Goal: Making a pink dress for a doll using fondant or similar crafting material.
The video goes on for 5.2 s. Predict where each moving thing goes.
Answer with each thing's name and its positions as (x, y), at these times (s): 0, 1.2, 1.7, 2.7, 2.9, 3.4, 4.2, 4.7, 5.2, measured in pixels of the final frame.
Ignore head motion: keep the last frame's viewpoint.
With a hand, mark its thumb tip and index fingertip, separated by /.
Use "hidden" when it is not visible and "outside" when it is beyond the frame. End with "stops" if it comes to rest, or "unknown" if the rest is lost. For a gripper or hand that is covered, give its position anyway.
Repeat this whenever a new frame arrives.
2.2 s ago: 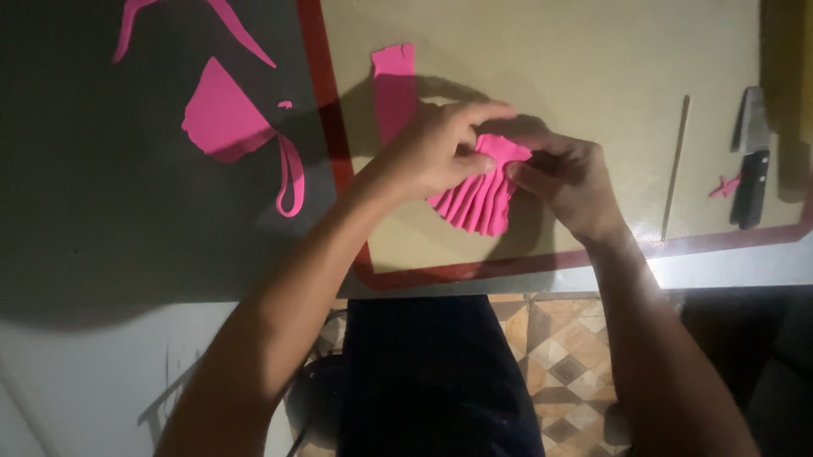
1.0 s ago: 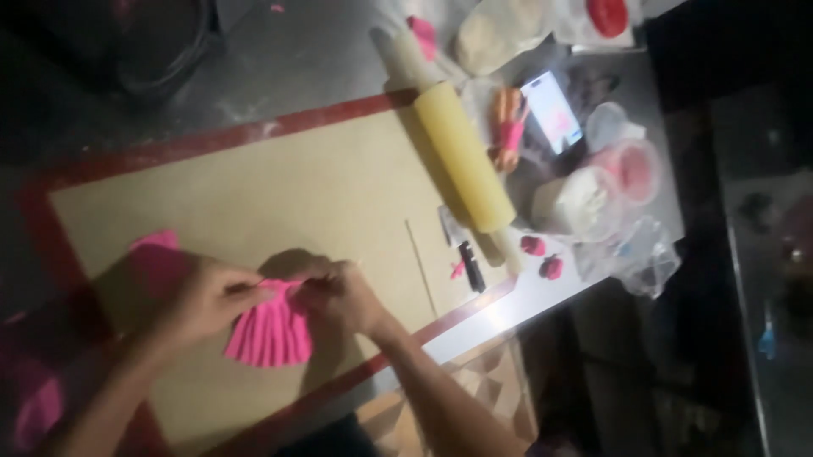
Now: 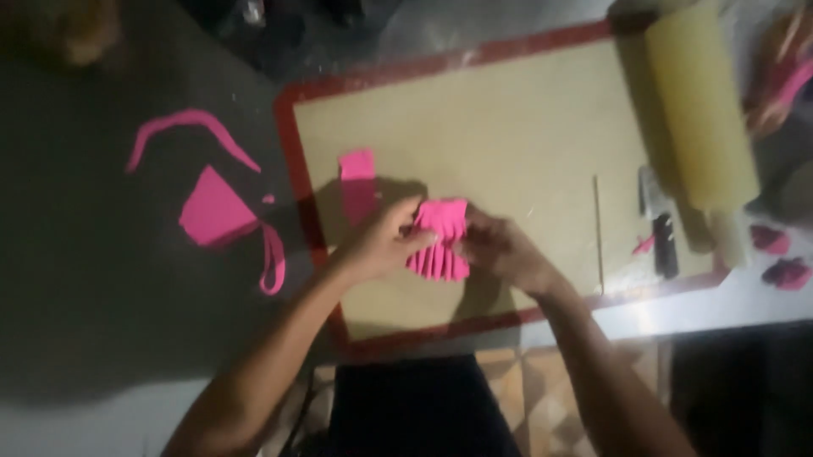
pleated pink fondant skirt: (440, 241) (449, 238) (486, 242) (555, 300) (562, 272) (547, 268) (461, 222) (416, 243) (467, 254)
left hand: (436, 235)/(432, 203) (452, 225)/(455, 203) (489, 217)/(498, 208) (552, 279)/(567, 262) (531, 247)/(551, 242) (504, 249)/(525, 217) (412, 173)/(436, 184) (416, 217)/(423, 208) (424, 224)/(426, 222)
right hand: (454, 241)/(437, 218) (467, 234)/(454, 220) (528, 221)/(502, 213) (635, 256)/(578, 244) (641, 205)/(561, 231) (600, 189)/(538, 226) (499, 195)/(472, 202) (440, 247)/(419, 203) (496, 240)/(488, 224)

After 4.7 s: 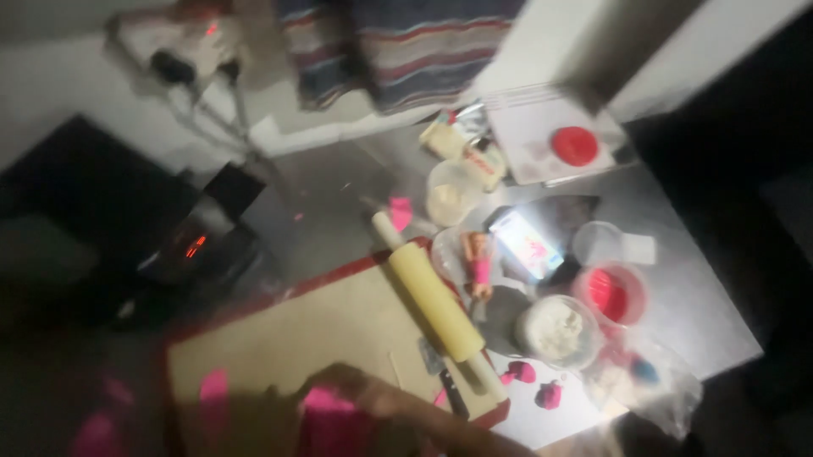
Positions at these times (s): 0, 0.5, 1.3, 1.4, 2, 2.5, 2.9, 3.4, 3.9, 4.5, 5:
pleated pink fondant skirt: (333, 423) (373, 414) (372, 423) (372, 421) (368, 423) (372, 424) stops
left hand: (334, 402)/(342, 394) (331, 399)/(336, 399) (341, 402)/(346, 397) (341, 401)/(347, 397) (342, 404)/(346, 410) (343, 400)/(349, 396) (364, 395)/(361, 386) stops
right hand: (342, 411)/(319, 379) (391, 392)/(384, 382) (389, 392)/(381, 385) (385, 390)/(376, 384) (383, 388)/(372, 386) (381, 383)/(371, 373) (381, 392)/(369, 382) (382, 392)/(374, 379) (377, 390)/(368, 379) stops

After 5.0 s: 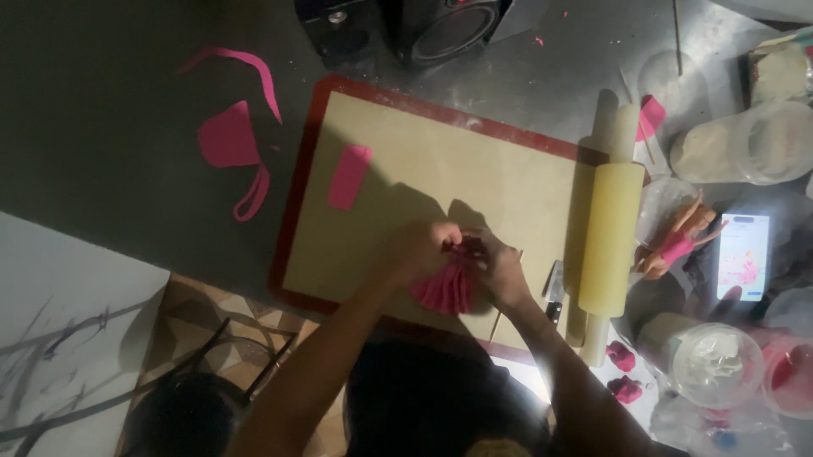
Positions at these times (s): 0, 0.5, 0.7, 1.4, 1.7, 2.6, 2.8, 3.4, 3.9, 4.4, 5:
pleated pink fondant skirt: (447, 282) (448, 283) (447, 282) (447, 285) (445, 283) (446, 292) (447, 290) (439, 290) (430, 284) (431, 275) (433, 274)
small black-handled knife: (555, 292) (555, 292) (555, 292) (555, 292) (555, 292) (555, 292) (555, 292) (555, 292) (539, 303) (474, 230) (450, 239)
left hand: (455, 255)/(456, 241) (453, 251)/(457, 240) (452, 248)/(453, 238) (453, 253)/(452, 246) (456, 265)/(456, 254) (445, 261)/(462, 250) (446, 258)/(452, 248) (451, 255)/(454, 246) (444, 250)/(431, 242) (430, 242)/(431, 233) (432, 240)/(424, 236)
right hand: (465, 258)/(462, 235) (467, 258)/(466, 233) (467, 257)/(467, 236) (467, 257)/(467, 244) (470, 249)/(467, 233) (457, 249)/(471, 221) (451, 254)/(474, 218) (466, 251)/(476, 220) (528, 321)/(557, 289) (502, 262)/(492, 236) (476, 267)/(471, 242)

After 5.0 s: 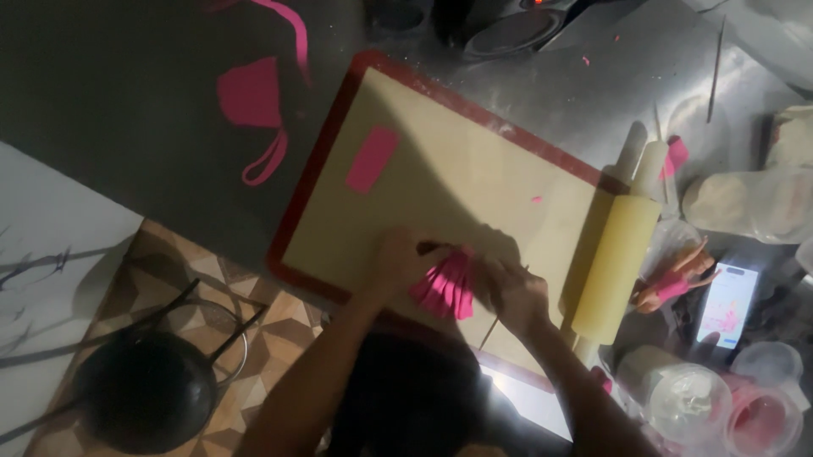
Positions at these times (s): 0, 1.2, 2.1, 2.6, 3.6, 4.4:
pleated pink fondant skirt: (446, 284) (447, 296) (448, 297) (450, 287) (438, 292) (465, 321)
small black-handled knife: (480, 260) (521, 224) (523, 218) stops
thin wooden skewer: (490, 329) (490, 329) (490, 329) (490, 329) (514, 307) (427, 343)
left hand: (451, 251)/(441, 244) (454, 253)/(439, 246) (463, 274)/(445, 257) (444, 252)/(447, 242) (424, 263)/(432, 248) (424, 334)/(492, 329)
right hand: (488, 283)/(487, 258) (468, 265)/(506, 206) (483, 262)/(514, 229) (463, 279)/(470, 251) (500, 314)/(512, 313) (391, 367)/(411, 355)

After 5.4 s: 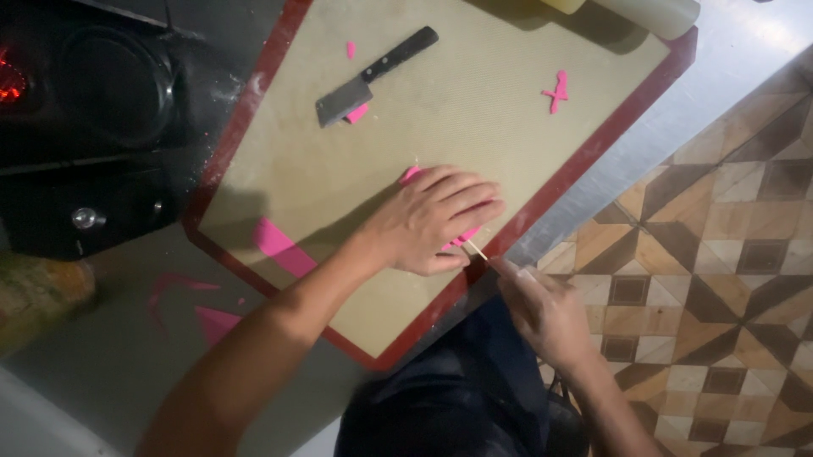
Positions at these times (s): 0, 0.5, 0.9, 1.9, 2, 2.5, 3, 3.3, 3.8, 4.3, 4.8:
pleated pink fondant skirt: (460, 231) (468, 205) (468, 202) (479, 202) (479, 203) (479, 204) (472, 195) (472, 198) (473, 199) (474, 207) (473, 208)
thin wooden skewer: (480, 254) (479, 247) (471, 246) (476, 245) (475, 245) (475, 244) (512, 237) (504, 219) (502, 215) (503, 215) (498, 229)
left hand: (464, 260)/(498, 204) (459, 256)/(466, 224) (457, 259)/(462, 228) (469, 232)/(483, 206) (469, 230)/(484, 207) (465, 232)/(472, 219) (466, 223)/(472, 206) (463, 226)/(474, 206) (474, 210)/(477, 195) (474, 202)/(470, 197) (473, 203)/(471, 196)
right hand: (503, 287)/(496, 256) (499, 278)/(490, 249) (495, 277)/(482, 248) (494, 279)/(484, 249) (493, 279)/(485, 248) (492, 279)/(484, 248) (538, 287)/(528, 253) (521, 267)/(516, 233) (525, 260)/(513, 223) (526, 261)/(521, 229) (527, 274)/(518, 240)

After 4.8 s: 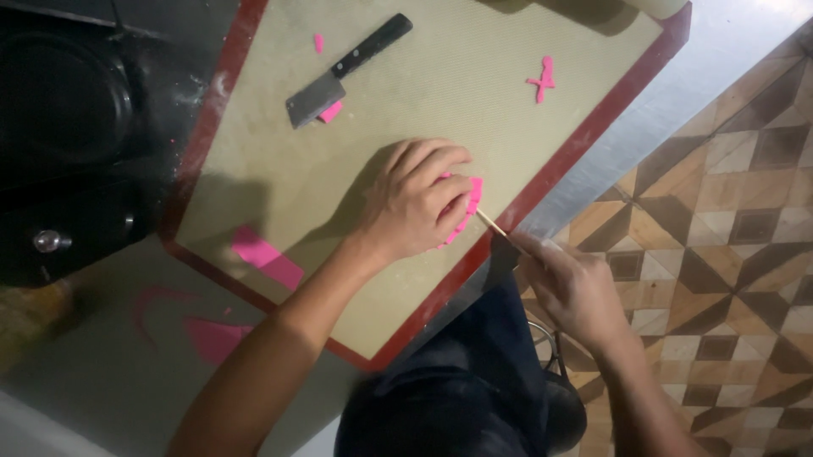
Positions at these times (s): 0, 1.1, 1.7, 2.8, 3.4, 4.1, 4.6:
pleated pink fondant skirt: (466, 203) (465, 198) (463, 199) (425, 209) stops
thin wooden skewer: (494, 226) (488, 224) (484, 226) (495, 87) (505, 79) (509, 78) (524, 90)
left hand: (467, 196)/(464, 189) (467, 200)/(470, 188) (465, 202)/(465, 189) (438, 238)/(404, 151) (435, 240)/(408, 146) (421, 226)/(386, 142) (409, 167)/(348, 116)
right hand: (528, 265)/(517, 230) (515, 258)/(503, 229) (512, 261)/(500, 231) (538, 111)/(526, 89) (552, 115)/(533, 80) (557, 108)/(550, 70) (409, 154)/(385, 90)

